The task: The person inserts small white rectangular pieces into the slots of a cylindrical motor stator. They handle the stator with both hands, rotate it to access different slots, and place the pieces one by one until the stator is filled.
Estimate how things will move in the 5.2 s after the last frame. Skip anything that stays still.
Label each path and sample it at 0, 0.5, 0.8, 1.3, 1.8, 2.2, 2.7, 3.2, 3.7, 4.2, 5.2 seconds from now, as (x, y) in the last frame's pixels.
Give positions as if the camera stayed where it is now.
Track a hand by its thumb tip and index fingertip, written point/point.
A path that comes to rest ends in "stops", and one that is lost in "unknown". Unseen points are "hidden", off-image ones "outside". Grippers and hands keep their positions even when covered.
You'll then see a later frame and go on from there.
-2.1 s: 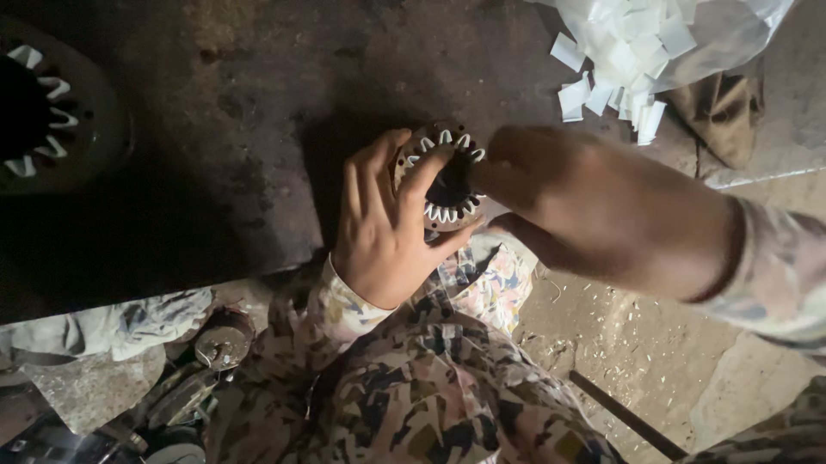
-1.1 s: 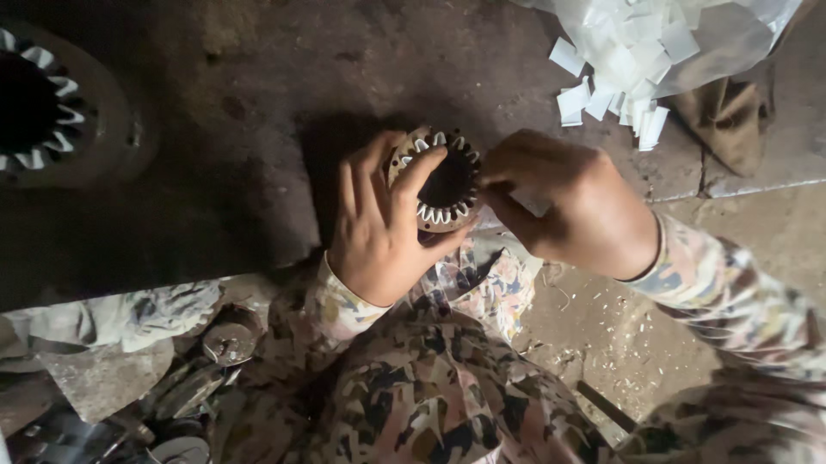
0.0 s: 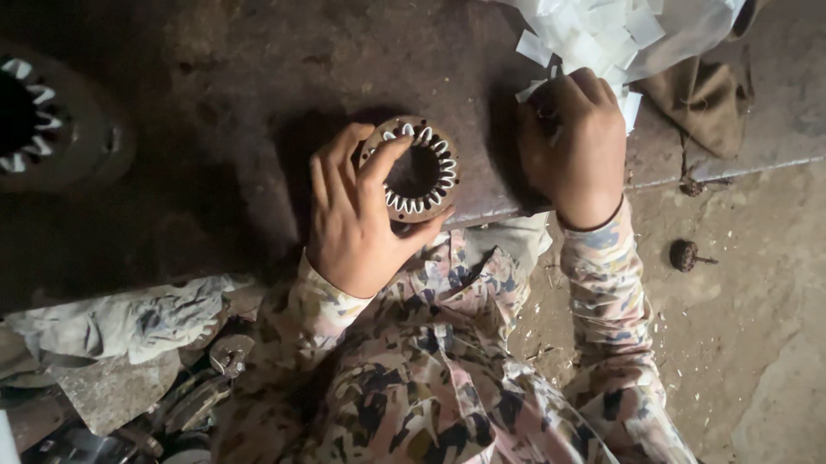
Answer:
small white insulation piece: (533, 90) (524, 230) (473, 244) (485, 236) (462, 245) (431, 280) (428, 287) (457, 194) (432, 171) (442, 175) (441, 169)
left hand: (442, 209)/(397, 133) (458, 268)/(446, 228) (472, 245)/(468, 224) (454, 244)/(459, 230) (454, 266)/(434, 266) (427, 277)/(395, 274) (425, 286)/(400, 283) (442, 223)/(407, 126) (435, 203)/(377, 136) (434, 202)/(378, 131) (438, 207)/(376, 136)
right hand: (531, 109)/(544, 110) (534, 243)/(533, 241) (499, 255)/(502, 245) (499, 243)/(502, 230) (488, 252)/(488, 243) (445, 287)/(443, 276) (442, 297)/(443, 290) (456, 201)/(458, 200) (421, 178)/(428, 175) (441, 185)/(444, 178) (433, 175)/(414, 174)

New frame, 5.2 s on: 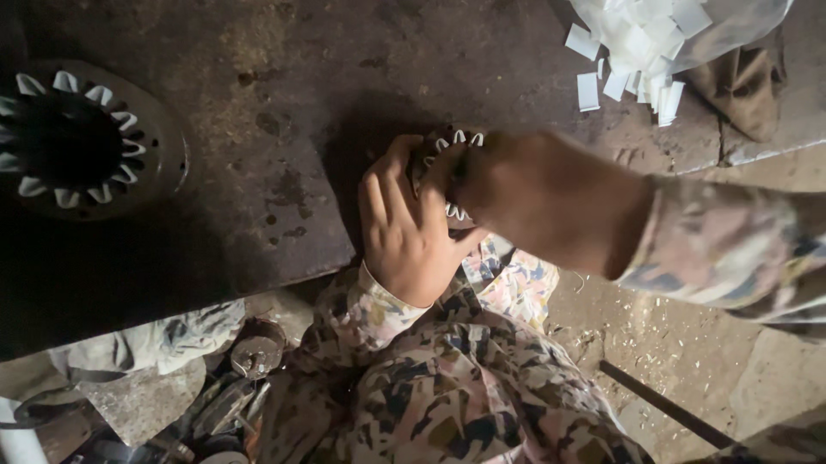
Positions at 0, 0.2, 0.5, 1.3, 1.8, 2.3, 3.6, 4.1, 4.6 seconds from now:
small white insulation piece: (589, 92) (589, 92) (589, 92) (589, 92) (589, 92) (589, 92) (525, 256) (494, 262) (480, 281)
left hand: (497, 216)/(445, 148) (497, 204)/(440, 143) (501, 208)/(443, 150) (488, 218)/(449, 150) (493, 217)/(450, 152) (499, 213)/(502, 174) (509, 266)/(517, 249) (490, 284)/(468, 280) (469, 293)/(452, 288)
right hand: (493, 184)/(471, 182) (500, 182)/(485, 188) (548, 188)/(513, 189) (514, 206)/(503, 178) (509, 195)/(518, 169) (584, 142)/(585, 126) (550, 262)/(550, 249) (519, 281)/(521, 267) (499, 303)/(490, 282)

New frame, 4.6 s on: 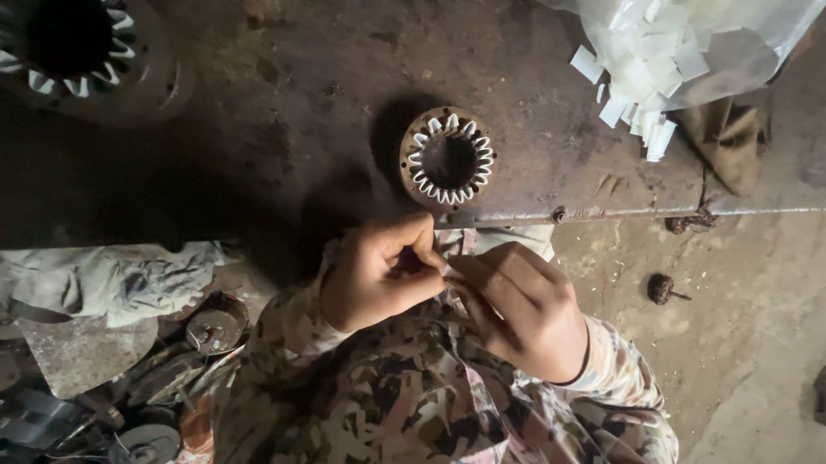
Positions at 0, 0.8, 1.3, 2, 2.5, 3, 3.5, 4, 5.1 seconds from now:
small round motor stator: (447, 159) (453, 153) (437, 158) (436, 157) (436, 155) (444, 160) (446, 161) (455, 171) (500, 197)
small white insulation piece: (449, 272) (506, 180) hidden hidden hidden hidden hidden hidden hidden
left hand: (439, 278)/(423, 268) (472, 216)/(461, 102) (468, 212)/(438, 119) (466, 203)/(431, 108) (468, 199)/(435, 105) (462, 212)/(442, 113) (456, 211)/(444, 108) (469, 219)/(486, 147) (476, 227)/(482, 160)
right hand: (467, 288)/(462, 263) (498, 189)/(498, 182) (463, 159)/(450, 138) (504, 181)/(477, 179) (486, 193)/(478, 173) (487, 191)/(493, 175) (479, 189)/(500, 158) (477, 205)/(505, 157) (526, 214)/(532, 147)

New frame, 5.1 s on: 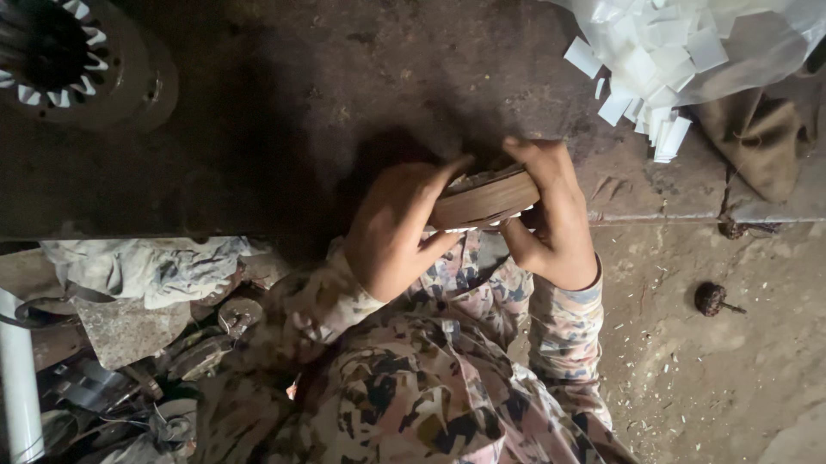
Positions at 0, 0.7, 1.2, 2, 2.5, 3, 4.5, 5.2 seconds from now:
small round motor stator: (484, 197) (494, 198) (488, 201) (495, 195) (492, 189) (445, 162) (423, 143) (423, 143)
small white insulation piece: hidden hidden hidden hidden hidden hidden (545, 237) (480, 265)
left hand: (463, 228)/(459, 159) (480, 233)/(496, 160) (470, 226)/(483, 151) (503, 232)/(495, 158) (491, 185)/(498, 136) (455, 146)/(466, 103) (517, 251)/(523, 218) (465, 274)/(444, 269)
right hand: (518, 215)/(515, 144) (512, 221)/(525, 153) (504, 219)/(528, 154) (508, 217)/(530, 146) (512, 227)/(542, 158) (576, 146)/(602, 117) (555, 259)/(565, 244) (487, 280)/(495, 261)

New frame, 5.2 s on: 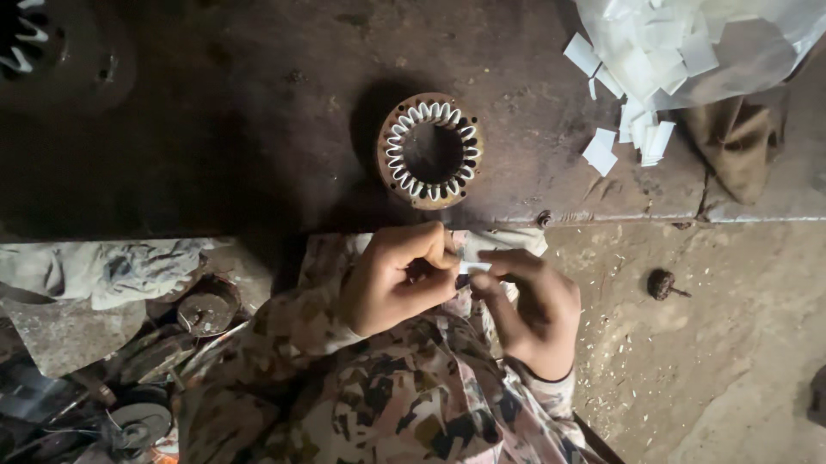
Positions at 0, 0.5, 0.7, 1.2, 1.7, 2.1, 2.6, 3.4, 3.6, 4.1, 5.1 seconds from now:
small round motor stator: (430, 151) (430, 151) (451, 167) (491, 174) (498, 189) (498, 189) (502, 187) (498, 182) (494, 182) (478, 192) (482, 109)
small white insulation piece: (474, 268) (495, 222) (485, 193) hidden hidden hidden hidden hidden hidden hidden hidden
left hand: (458, 277)/(437, 272) (456, 209)/(437, 130) (459, 225)/(463, 92) (483, 214)/(529, 196) (486, 204)/(546, 211) (474, 188)/(550, 204) (471, 199)/(546, 203) (471, 195)/(545, 199) (452, 180)/(542, 197) (506, 217)/(555, 218) (443, 143)/(460, 59)
right hand: (480, 283)/(489, 265) (506, 225)/(503, 223) (496, 212)/(501, 204) (488, 235)/(490, 221) (494, 233)/(494, 205) (488, 242)/(499, 226) (483, 242)/(493, 217) (486, 227)/(489, 210) (489, 217)/(487, 203) (502, 168)/(509, 154) (462, 149)/(505, 63)

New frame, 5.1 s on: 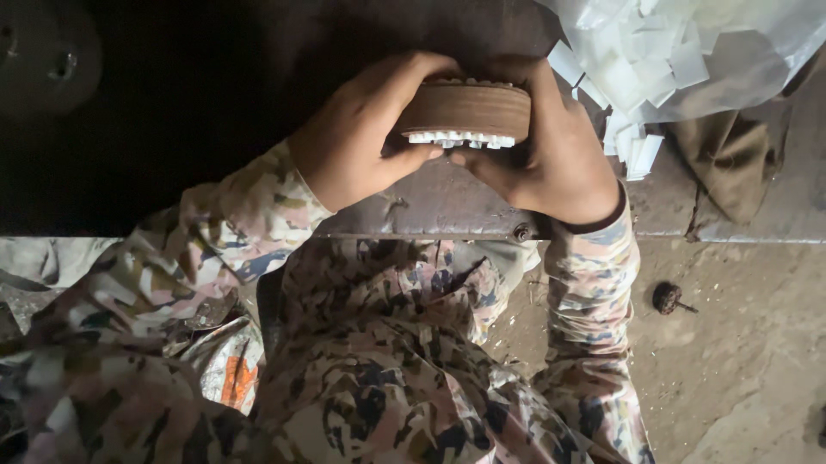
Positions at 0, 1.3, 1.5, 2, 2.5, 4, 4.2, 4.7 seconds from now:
small round motor stator: (466, 115) (469, 114) (475, 116) (473, 116) (479, 115) (494, 111) (499, 113) (497, 104)
small white insulation piece: (592, 167) (592, 167) (592, 167) (592, 167) (592, 167) (592, 167) (592, 167) (644, 171)
left hand: (434, 150)/(450, 67) (441, 155)/(468, 73) (440, 152)/(467, 74) (453, 156)/(453, 79) (453, 152)/(453, 71) (472, 145)/(483, 68) (481, 148)/(497, 65) (481, 180)/(498, 56)
right hand: (453, 156)/(495, 72) (461, 153)/(508, 72) (464, 151)/(518, 76) (466, 153)/(520, 81) (467, 153)/(521, 81) (594, 181)/(623, 158) (606, 194)/(632, 173) (610, 187)/(637, 182)

